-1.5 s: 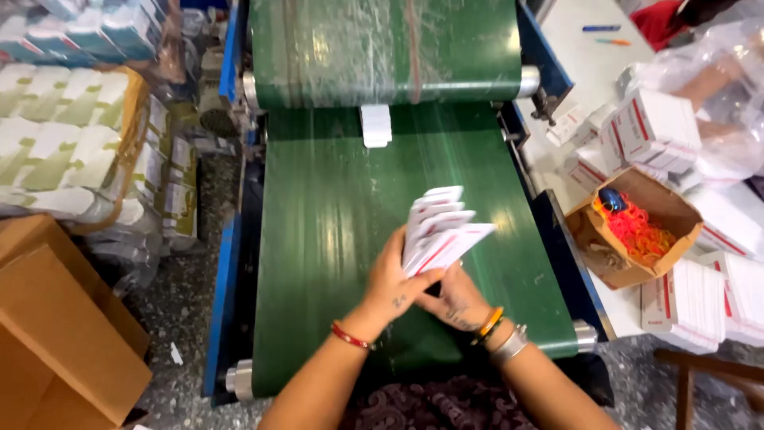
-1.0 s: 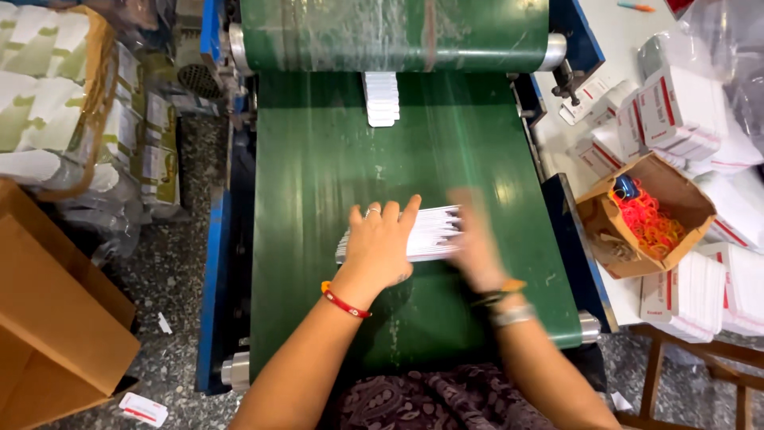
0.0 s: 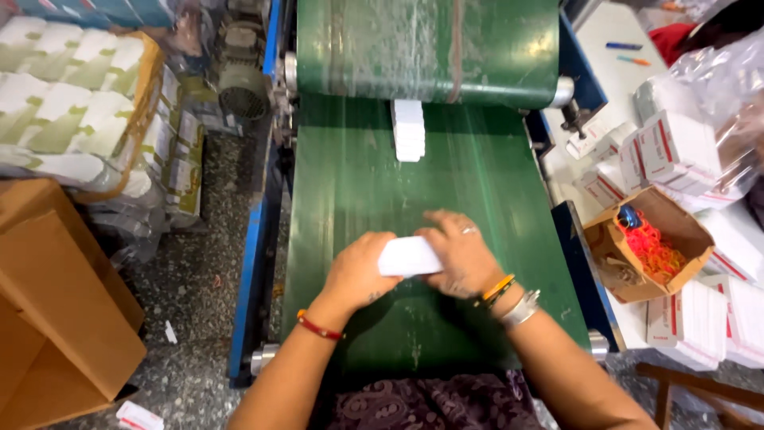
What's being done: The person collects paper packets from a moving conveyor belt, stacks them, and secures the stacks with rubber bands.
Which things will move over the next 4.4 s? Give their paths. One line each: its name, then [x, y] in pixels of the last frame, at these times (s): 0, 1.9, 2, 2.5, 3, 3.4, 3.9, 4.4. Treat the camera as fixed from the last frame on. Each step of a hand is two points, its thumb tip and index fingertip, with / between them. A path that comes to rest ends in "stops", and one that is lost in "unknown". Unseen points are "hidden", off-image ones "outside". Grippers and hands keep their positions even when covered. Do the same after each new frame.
stack of white and red paper packets: [408, 256] [472, 278] [461, 267] [498, 287] [486, 304] [481, 303] [426, 269] [437, 267]
small batch of white and red paper packets: [408, 129] [408, 129] [408, 129] [408, 129] [410, 147] [458, 175] [552, 244] [519, 213]
left hand: [400, 277]/[394, 239] outside [661, 235]/[703, 305] [378, 188]/[381, 192] [383, 146]/[383, 157] [395, 208]/[388, 203] [433, 278]/[422, 230] [428, 296]/[419, 226]
right hand: [422, 276]/[419, 230] [478, 304]/[486, 258] [478, 304]/[489, 258] [497, 310]/[517, 271] [505, 313]/[507, 289] [479, 328]/[487, 278] [429, 301]/[432, 237] [502, 255]/[516, 206]

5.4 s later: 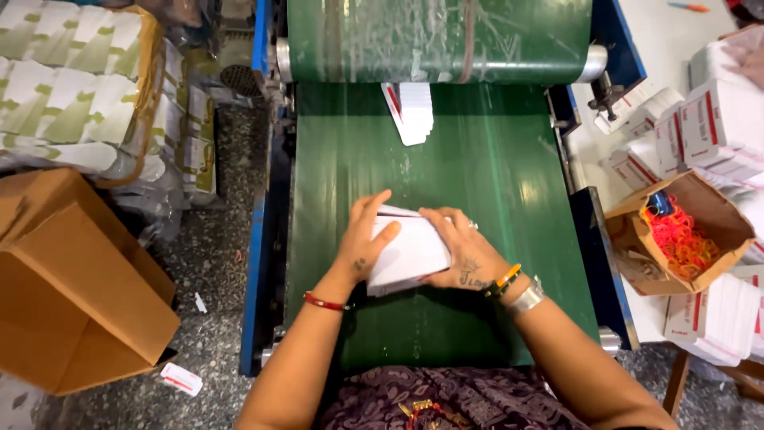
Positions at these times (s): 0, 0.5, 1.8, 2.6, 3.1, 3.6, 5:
stack of white and red paper packets: [408, 251] [449, 255] [422, 298] [417, 309] [396, 301] [392, 296] [428, 267]
few white and red paper packets: [409, 113] [409, 113] [412, 242] [390, 216] [388, 240] [391, 251] hidden
left hand: [397, 225]/[387, 193] [407, 139]/[396, 138] [407, 238]/[404, 224] [383, 221]/[385, 215] [383, 228]/[385, 221] [385, 247]/[385, 241] [410, 301]/[415, 230]
right hand: [425, 282]/[425, 209] [471, 291]/[466, 221] [457, 326]/[424, 260] [449, 334]/[423, 273] [425, 325]/[401, 264] [425, 327]/[398, 264] [442, 299]/[457, 220]

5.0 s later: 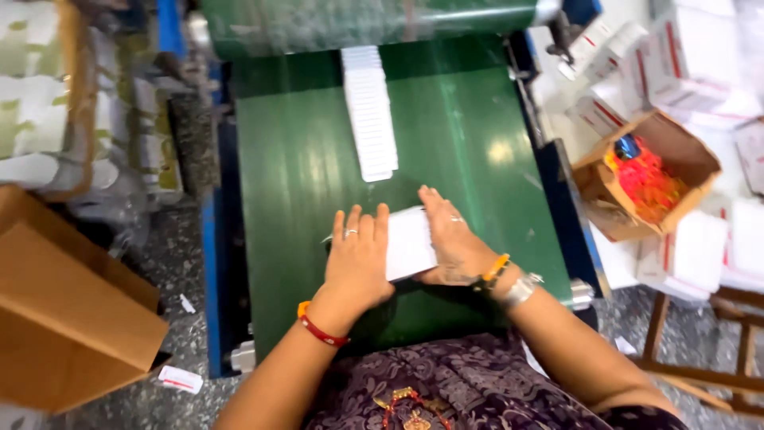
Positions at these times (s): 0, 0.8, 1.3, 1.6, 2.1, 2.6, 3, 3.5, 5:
stack of white and red paper packets: [400, 244] [365, 270] [417, 281] [459, 290] [468, 289] [452, 249] [434, 236] [509, 278] [703, 286]
red rubber band: hidden hidden [529, 238] [527, 245] [522, 257] [469, 294] [459, 275] hidden hidden
left hand: [386, 279]/[382, 207] [369, 320]/[359, 264] [412, 380]/[424, 340] [431, 325]/[458, 296] [446, 352]/[443, 248] [445, 299]/[418, 216] [421, 230]/[440, 206] [473, 306]/[491, 242] unknown
right hand: [418, 274]/[424, 192] [629, 186]/[628, 184] [538, 249]/[535, 243] [479, 283]/[472, 279] [542, 255]/[555, 259] [507, 402]/[465, 307] [502, 338]/[482, 298] [542, 310]/[571, 243] [643, 308]/[693, 270]

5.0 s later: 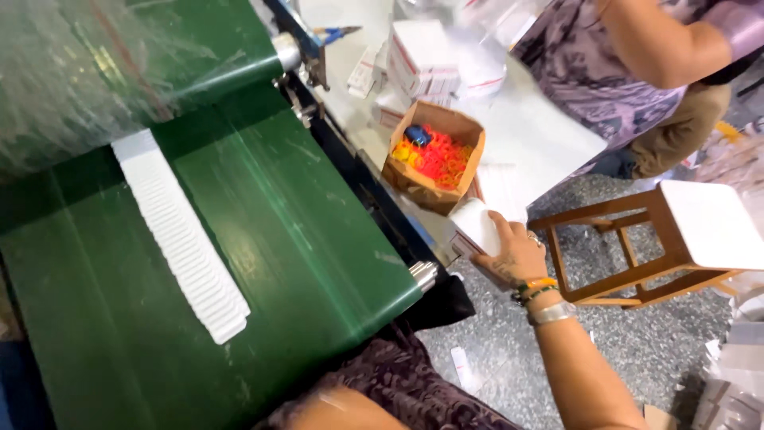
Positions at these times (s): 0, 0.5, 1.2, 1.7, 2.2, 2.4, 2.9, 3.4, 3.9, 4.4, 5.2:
stack of white and red paper packets: [477, 233] [492, 178] [485, 201] stops
stack of white and red paper packets: [181, 236] [181, 236] [181, 236] [181, 236] [181, 236] [181, 236] [181, 236] [181, 236] [176, 278] [180, 203] [236, 317]
red rubber band: hidden hidden hidden [259, 304] [257, 364] [262, 377] [259, 364] hidden hidden hidden hidden
right hand: [471, 259]/[490, 211] [474, 201]/[501, 166] [432, 152]/[437, 150] [273, 288]/[269, 288] [266, 360]/[265, 370] [352, 260]/[343, 254] [315, 309]/[299, 280] [284, 391]/[309, 401] [275, 338]/[287, 318] [172, 163]/[135, 197] [233, 307]/[230, 279]

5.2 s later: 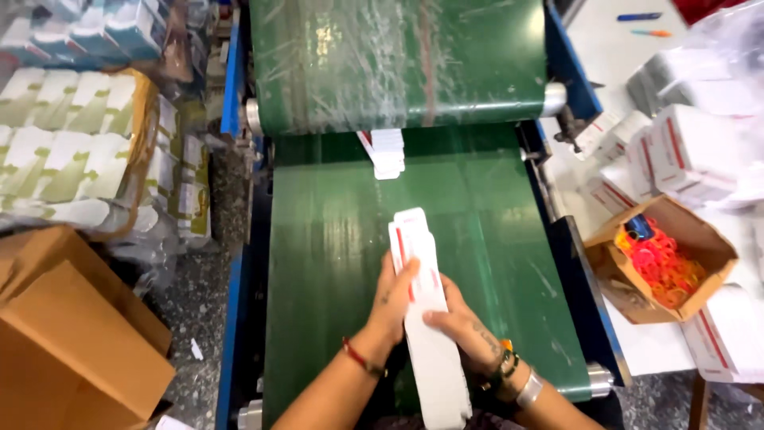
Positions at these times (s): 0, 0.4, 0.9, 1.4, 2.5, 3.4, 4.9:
stack of white and red paper packets: [427, 317] [454, 362] [476, 321] [405, 293] [400, 307] [436, 345] [425, 337]
left hand: [413, 265]/[414, 249] [441, 361]/[411, 282] [464, 355]/[456, 278] [409, 321]/[415, 251] [393, 341]/[363, 259] [421, 356]/[435, 323] [421, 358]/[413, 294]
right hand: [433, 308]/[426, 279] [446, 362]/[458, 304] [472, 308]/[459, 286] [443, 321]/[471, 252] [419, 323]/[423, 268] [500, 295]/[446, 291] [480, 349]/[493, 286]

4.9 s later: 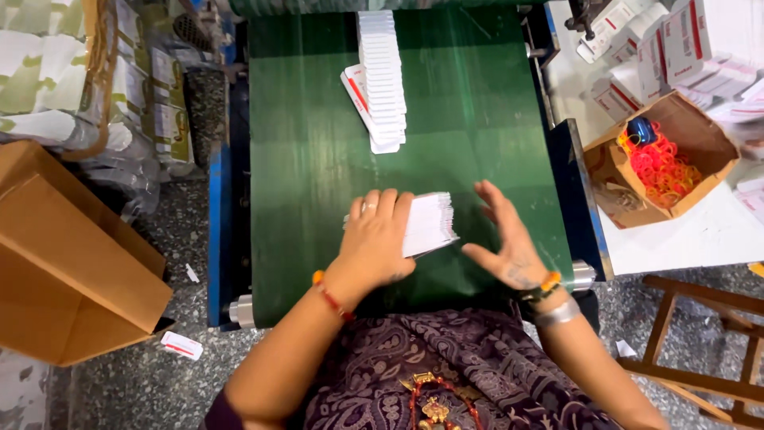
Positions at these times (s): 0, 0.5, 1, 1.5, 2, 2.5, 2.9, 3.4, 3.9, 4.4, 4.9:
stack of white and red paper packets: [412, 225] [401, 234] [394, 235] [751, 264] [711, 236] [711, 236] [711, 236] [711, 236] [711, 236] [711, 236] hidden
few white and red paper packets: [370, 110] [370, 110] [370, 110] [389, 138] [456, 238] [403, 218] [444, 255] [456, 232] [469, 220] hidden hidden
row of overlapping white paper packets: [381, 62] [381, 62] [381, 62] [381, 62] [381, 62] [381, 62] [381, 62] [381, 62] [381, 62] [392, 101] [394, 76]
left hand: [409, 257]/[402, 194] [366, 245]/[343, 190] [355, 144]/[341, 139] [350, 133]/[347, 143] [376, 240]/[378, 228] [372, 196]/[376, 187] [426, 221]/[437, 200] [464, 256]/[455, 223] [352, 188]/[370, 193] [390, 144]/[382, 135] [373, 59]/[375, 65]
right hand: [469, 248]/[486, 185] [424, 280]/[449, 192] [419, 268]/[409, 201] [702, 281]/outside [552, 239]/[538, 207] [492, 299]/[496, 285] [456, 241]/[450, 220] [449, 244]/[476, 210] [489, 230]/[506, 190] [442, 139]/[418, 138] [408, 38]/[381, 55]

